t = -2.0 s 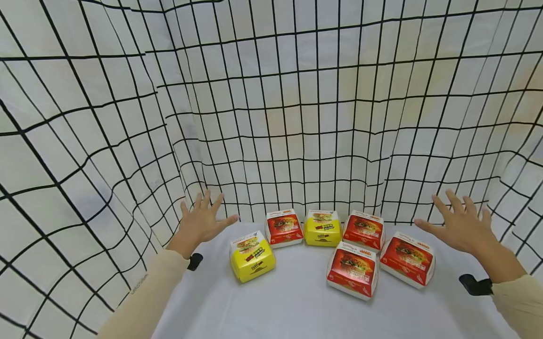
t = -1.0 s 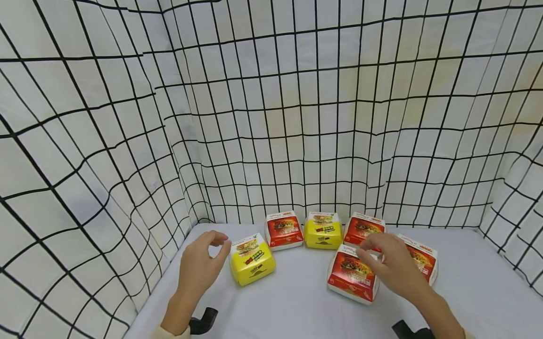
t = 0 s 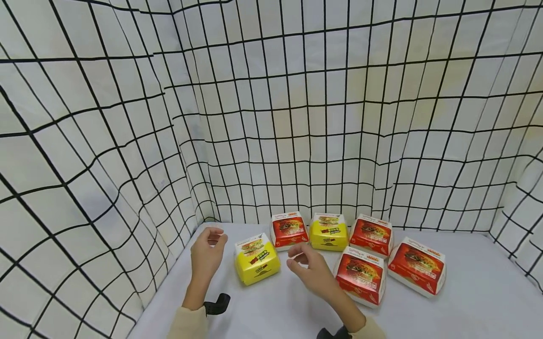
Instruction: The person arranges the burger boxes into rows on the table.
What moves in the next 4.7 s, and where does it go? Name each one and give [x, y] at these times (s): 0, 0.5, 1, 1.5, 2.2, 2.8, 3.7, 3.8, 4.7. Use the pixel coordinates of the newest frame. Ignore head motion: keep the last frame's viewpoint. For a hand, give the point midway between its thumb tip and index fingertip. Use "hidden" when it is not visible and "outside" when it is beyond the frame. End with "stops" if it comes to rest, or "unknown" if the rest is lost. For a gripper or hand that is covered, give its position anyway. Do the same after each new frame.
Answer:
yellow burger box: [256, 260] [256, 260] [256, 259] [255, 265] [261, 274] [266, 274] stops
left hand: [214, 232] [220, 240] [228, 244] [229, 251] [237, 258] [242, 253] [245, 264] stops
right hand: [276, 256] [265, 255] [263, 260] [262, 263] [267, 262] [273, 258] stops

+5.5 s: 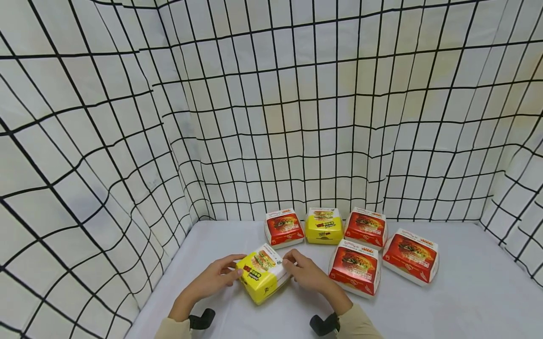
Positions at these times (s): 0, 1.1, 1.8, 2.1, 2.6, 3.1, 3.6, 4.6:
left hand: [236, 262] [235, 255] [237, 262] [237, 261] [237, 262] [236, 262] [234, 259] [226, 253]

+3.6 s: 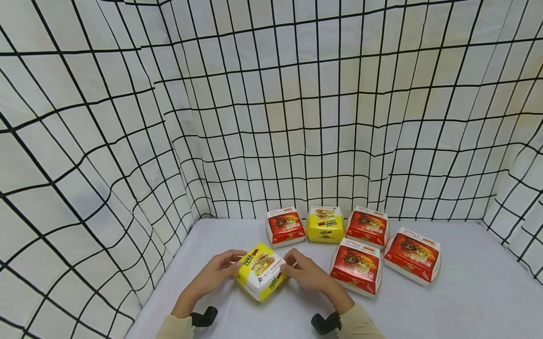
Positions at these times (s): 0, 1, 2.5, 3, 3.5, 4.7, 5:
left hand: [236, 257] [227, 252] [241, 259] [242, 259] [242, 260] [235, 246] [236, 234]
right hand: [271, 264] [272, 258] [269, 261] [269, 262] [270, 262] [274, 245] [279, 230]

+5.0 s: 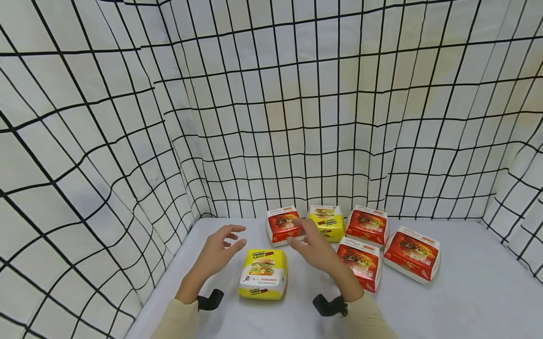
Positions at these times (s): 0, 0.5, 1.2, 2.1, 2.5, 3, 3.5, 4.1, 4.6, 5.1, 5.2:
red and white burger box: [285, 225] [284, 227] [279, 227] stops
left hand: [236, 234] [254, 219] [261, 226] [256, 224] [255, 225] [252, 223] [254, 219] [258, 225] [256, 225] stops
right hand: [278, 229] [274, 215] [274, 229] [275, 221] [272, 223] [275, 229] [277, 230] [277, 227] [277, 233] stops

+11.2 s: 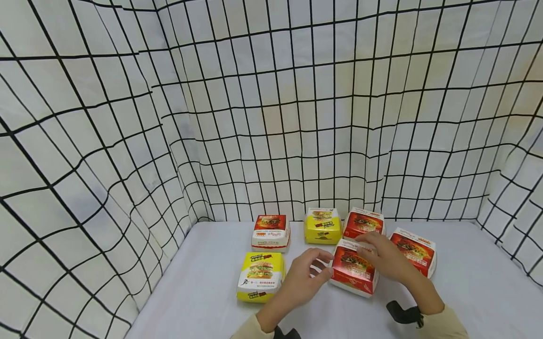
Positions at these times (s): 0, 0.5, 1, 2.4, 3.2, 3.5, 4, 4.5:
red and white burger box: [354, 267] [351, 269] [348, 273] [340, 276] [339, 274] stops
left hand: [322, 262] [328, 275] [323, 273] [322, 270] [317, 266] [315, 264] [310, 261] [307, 260]
right hand: [343, 244] [341, 251] [337, 254] [335, 258] [337, 258] [338, 258] [340, 262] [340, 263]

